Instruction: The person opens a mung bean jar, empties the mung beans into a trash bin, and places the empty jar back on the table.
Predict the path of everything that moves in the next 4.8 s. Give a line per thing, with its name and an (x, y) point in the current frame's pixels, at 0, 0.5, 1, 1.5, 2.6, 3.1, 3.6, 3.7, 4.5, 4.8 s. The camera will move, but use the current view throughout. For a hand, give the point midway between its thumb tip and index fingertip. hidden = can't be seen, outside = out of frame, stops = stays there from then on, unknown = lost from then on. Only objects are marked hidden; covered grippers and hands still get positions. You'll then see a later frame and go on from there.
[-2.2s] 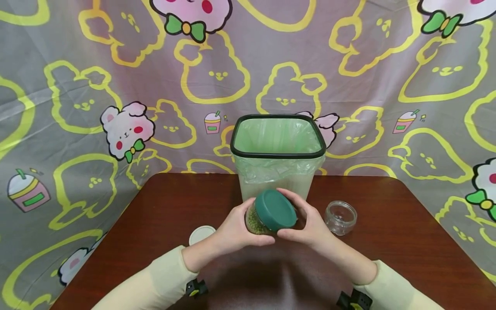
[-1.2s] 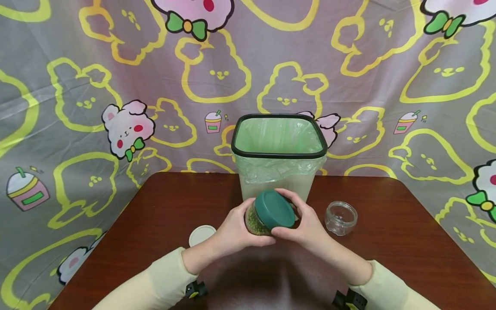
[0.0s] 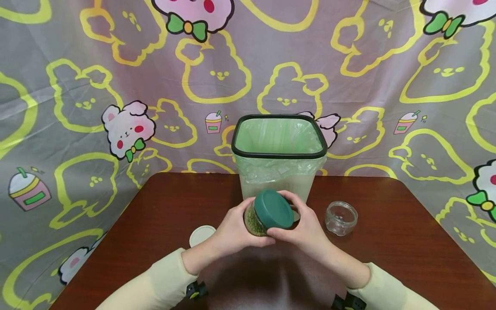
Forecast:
dark green jar lid: (274, 210) (275, 216) (272, 209) (272, 209) (274, 211) (275, 213) (275, 213) (275, 213) (281, 212) (287, 215)
left hand: (271, 220) (272, 228) (270, 220) (269, 222) (271, 223) (271, 224) (271, 223) (271, 223) (264, 224) (258, 224)
right hand: (271, 211) (272, 217) (275, 209) (274, 212) (273, 211) (276, 208) (271, 211) (270, 211) (278, 210) (283, 213)

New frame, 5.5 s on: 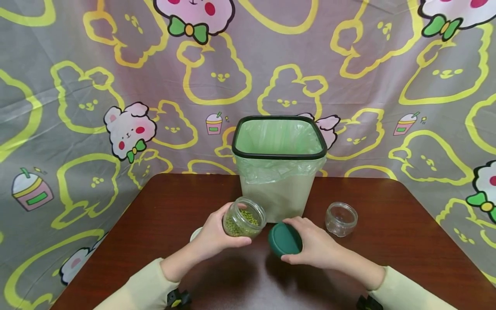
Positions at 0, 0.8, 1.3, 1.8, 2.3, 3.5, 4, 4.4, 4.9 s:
clear mung bean jar: (244, 219) (242, 219) (243, 219) (240, 216) (237, 214) (210, 186) (199, 160) (202, 138) (217, 118)
dark green jar lid: (286, 241) (286, 257) stops
left hand: (249, 224) (247, 224) (247, 223) (245, 221) (242, 219) (214, 189) (203, 163) (204, 143) (221, 120)
right hand: (281, 240) (283, 257) (282, 259) (279, 224) (291, 171) (295, 164) stops

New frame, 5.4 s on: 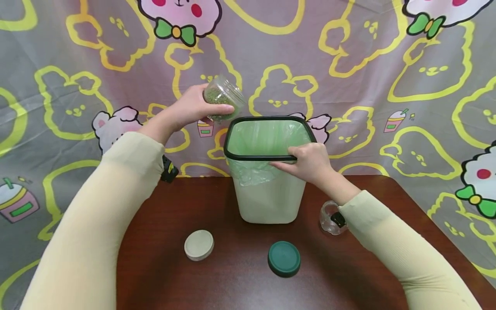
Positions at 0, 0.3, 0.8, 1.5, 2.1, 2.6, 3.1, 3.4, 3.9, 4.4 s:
clear mung bean jar: (223, 98) (235, 93) (243, 103) (241, 104) (241, 104) (241, 105) (243, 104) (242, 103) (240, 103) (240, 99)
left hand: (229, 101) (240, 96) (247, 108) (243, 110) (244, 108) (243, 112) (244, 111) (241, 112) (240, 112) (243, 106)

